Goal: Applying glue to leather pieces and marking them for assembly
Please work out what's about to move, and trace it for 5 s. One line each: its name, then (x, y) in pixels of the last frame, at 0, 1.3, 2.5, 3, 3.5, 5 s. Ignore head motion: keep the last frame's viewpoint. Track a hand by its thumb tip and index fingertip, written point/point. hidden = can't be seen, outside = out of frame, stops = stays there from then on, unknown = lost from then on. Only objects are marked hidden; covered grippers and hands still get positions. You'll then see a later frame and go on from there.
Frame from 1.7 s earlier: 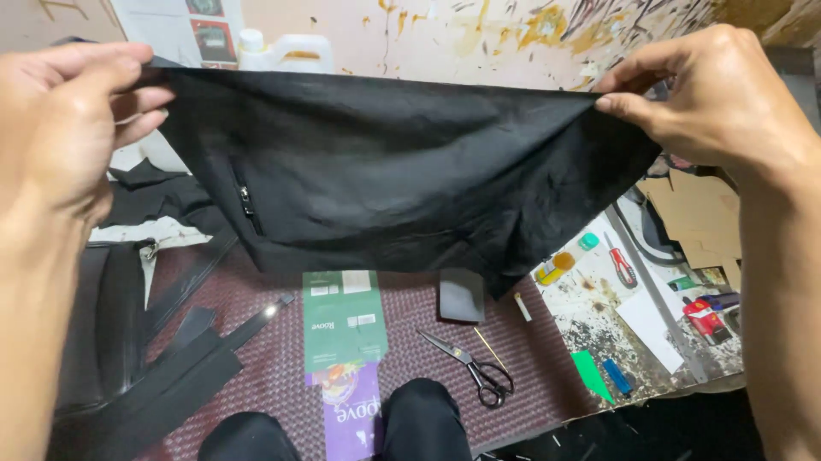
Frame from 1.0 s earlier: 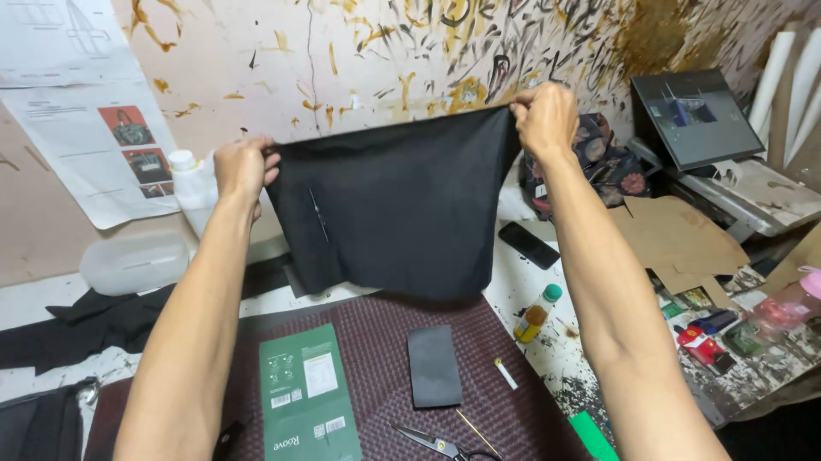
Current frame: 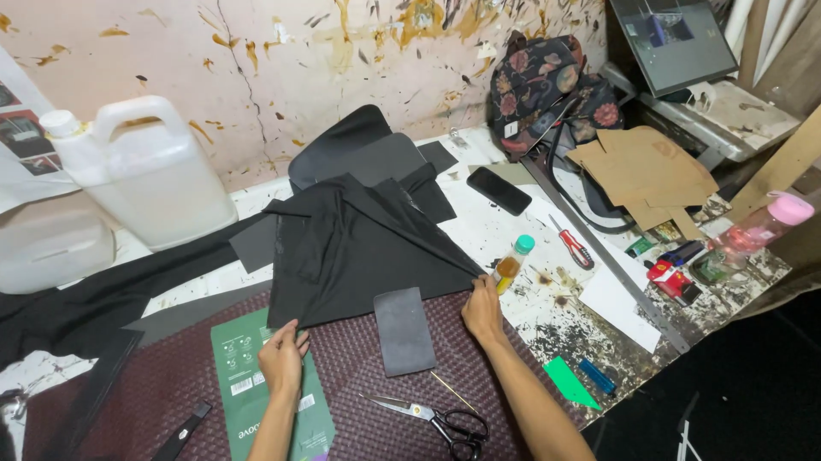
black lining fabric with zip pocket: (359, 254) (356, 266) (373, 255) (381, 256) (384, 247) (375, 239)
left hand: (291, 327)/(297, 320) (206, 375)/(211, 388) (207, 377)/(207, 387) (201, 376)/(205, 382) (200, 370)/(202, 383) outside/(239, 421)
right hand: (478, 296)/(474, 277) (423, 204)/(427, 194) (467, 194)/(465, 192) (494, 163)/(497, 166) (310, 194)/(309, 190) (370, 459)/(362, 451)

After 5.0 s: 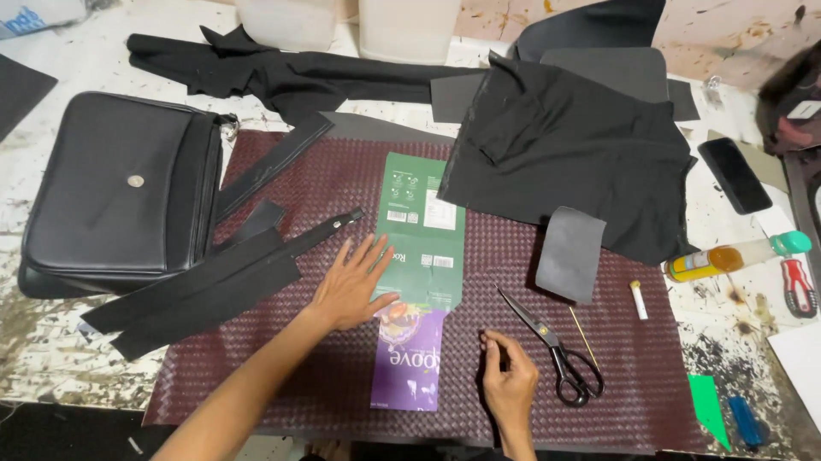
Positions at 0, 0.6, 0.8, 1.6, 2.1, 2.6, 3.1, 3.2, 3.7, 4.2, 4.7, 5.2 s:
black zipper panel: (199, 297) (199, 297) (199, 297) (199, 297) (199, 297) (199, 297) (215, 286) (217, 287) (217, 286) (347, 246) (396, 259) (398, 253)
left hand: (398, 292)/(392, 244) (384, 307)/(374, 262) (384, 304)/(375, 261) (376, 289)/(374, 260) (388, 269)/(369, 249) (310, 303)/(312, 292) (212, 268)/(200, 241) (216, 268)/(203, 244) (217, 283)/(214, 284) (322, 224)/(325, 198) (387, 260)/(389, 233) (417, 279)/(423, 248)
right hand: (493, 344)/(487, 332) (382, 235)/(406, 202) (385, 194)/(413, 167) (388, 358)/(413, 313) (393, 368)/(425, 313) (425, 349)/(423, 319) stops

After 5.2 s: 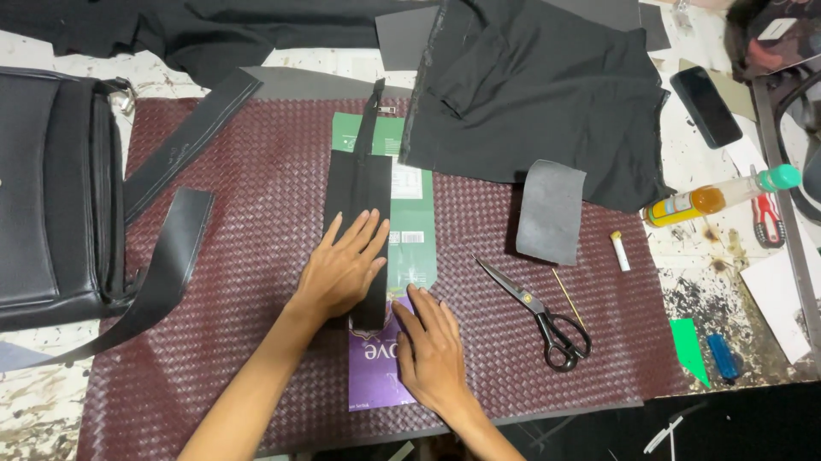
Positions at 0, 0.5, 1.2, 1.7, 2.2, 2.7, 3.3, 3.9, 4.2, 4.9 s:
small grey leather cover piece: (550, 213) (550, 213) (550, 213) (550, 213) (550, 213) (550, 213) (550, 213) (550, 213) (555, 202) (585, 207)
white glue applicator with yellow tip: (620, 251) (620, 251) (620, 251) (620, 251) (620, 251) (620, 251) (621, 251) (588, 232) (580, 216) (672, 215)
left hand: (383, 260)/(386, 223) (390, 266)/(387, 224) (384, 270)/(385, 226) (322, 250)/(314, 214) (324, 251)/(316, 219) (326, 251)/(317, 219) (317, 241)/(320, 218) (492, 274)/(485, 205) (531, 262)/(521, 184) (550, 258)/(539, 185)
right hand: (406, 334)/(397, 303) (405, 336)/(396, 303) (405, 335)/(397, 303) (408, 332)/(403, 306) (437, 331)/(436, 320) (480, 331)/(459, 334) (628, 261)/(630, 260) (542, 272)/(586, 246) (552, 255)/(574, 231) (614, 241)/(678, 227)

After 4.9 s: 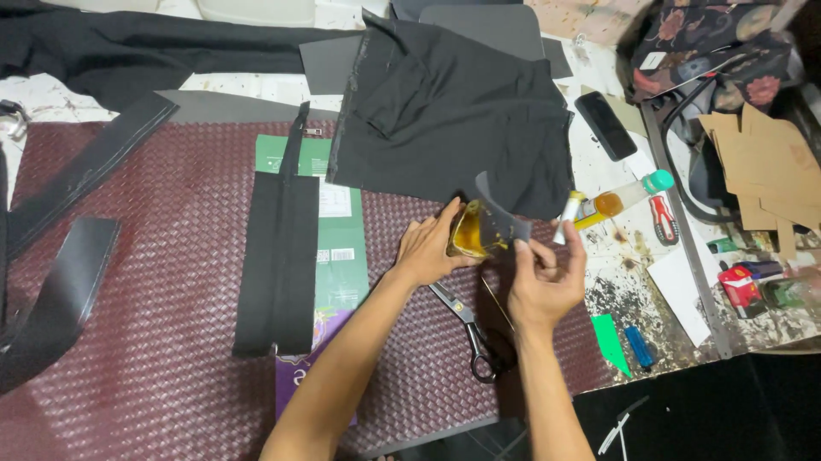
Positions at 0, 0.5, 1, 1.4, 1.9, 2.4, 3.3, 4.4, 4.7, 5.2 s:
black zipper panel: (278, 264) (278, 264) (278, 264) (278, 264) (278, 264) (278, 264) (263, 276) (269, 283) (250, 287) (246, 288)
small grey leather cover piece: (500, 215) (589, 261) (528, 293) stops
white glue applicator with yellow tip: (567, 216) (698, 251) (555, 316) (398, 295) (405, 299) (406, 300) (403, 306) (535, 292) (524, 293) (524, 293)
thin golden marking stick: (496, 303) (496, 303) (496, 303) (496, 303) (496, 303) (496, 303) (496, 303) (484, 288) (484, 287) (419, 300)
left hand: (472, 265)/(458, 197) (480, 265)/(451, 196) (429, 278)/(425, 215) (233, 292)/(220, 266) (225, 291)/(225, 270) (236, 292)/(221, 273) (232, 320)/(220, 298) (205, 286)/(223, 250) (218, 314)/(233, 301) (213, 340)/(245, 327)
right hand: (523, 244)/(572, 226) (628, 275)/(676, 263) (515, 343)/(550, 322) (394, 335)/(404, 310) (410, 317)/(420, 311) (408, 313)/(414, 296) (394, 318)/(404, 308) (494, 306)/(492, 295) (494, 296)/(490, 284) (426, 298)/(430, 295)

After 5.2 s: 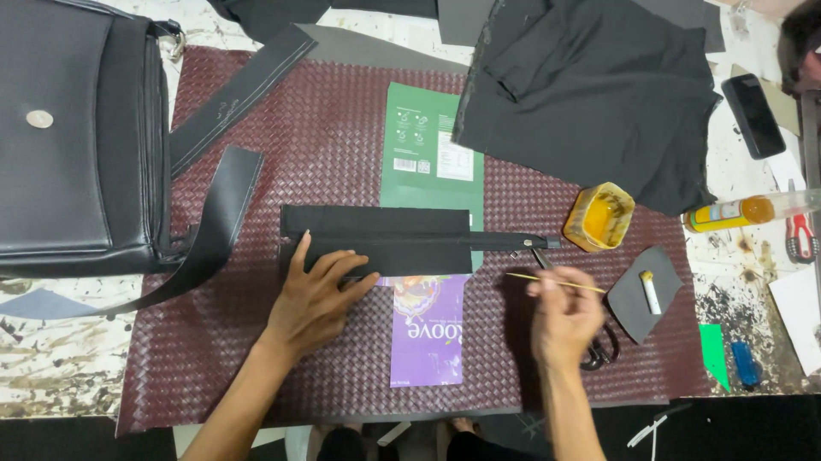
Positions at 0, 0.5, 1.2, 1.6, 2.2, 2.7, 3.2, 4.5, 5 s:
thin golden marking stick: (554, 282) (422, 257) (418, 257) (418, 257) (417, 257) (418, 256) (416, 256) (420, 212) (418, 211)
left hand: (350, 285)/(377, 277) (350, 279)/(376, 274) (350, 280)/(375, 273) (349, 280)/(375, 274) (348, 280)/(376, 274) (348, 279)/(375, 276) (348, 280)/(373, 277) (378, 266)/(380, 231) (379, 267)/(380, 233)
right hand: (553, 279)/(556, 277) (417, 256)/(414, 253) (411, 255)/(409, 256) (410, 256)/(406, 257) (408, 255)/(405, 256) (408, 255)/(404, 256) (405, 254)/(402, 255) (408, 208)/(404, 210) (407, 207)/(404, 209)

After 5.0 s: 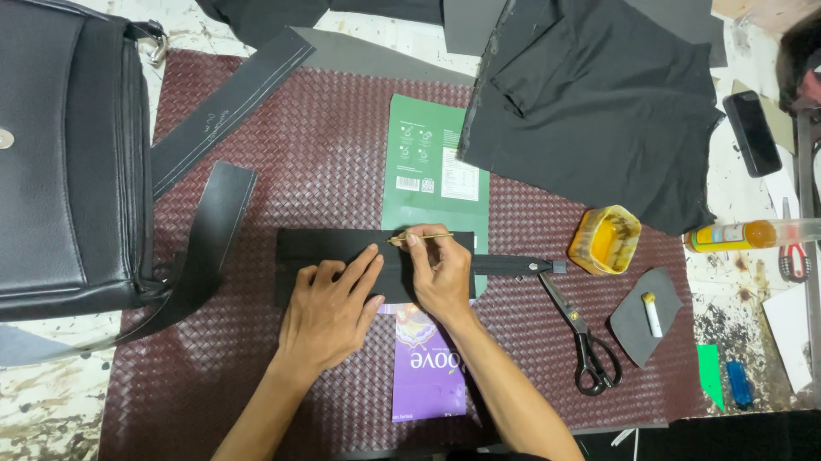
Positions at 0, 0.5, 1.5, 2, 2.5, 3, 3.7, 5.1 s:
black zipper panel: (381, 265) (381, 265) (384, 268) (381, 277) (386, 322) (367, 319) (338, 329) (402, 352)
white glue applicator with yellow tip: (652, 315) (652, 315) (652, 315) (659, 318) (671, 317) (700, 296) (627, 239) (596, 332)
thin golden marking stick: (422, 237) (421, 236) (517, 333) (521, 346) stops
left hand: (380, 297)/(381, 259) (380, 296)/(382, 259) (376, 269)/(371, 234) (378, 273)/(374, 246) (386, 319)/(384, 313) (349, 314)/(358, 306) (316, 330)/(318, 308) (439, 323)/(430, 296)
right hand: (411, 233)/(407, 235) (411, 233)/(407, 235) (514, 355)/(522, 330) (655, 335)/(677, 329) (678, 338)/(673, 336) (702, 315)/(707, 310) (645, 243)/(642, 232) (603, 345)/(609, 325)

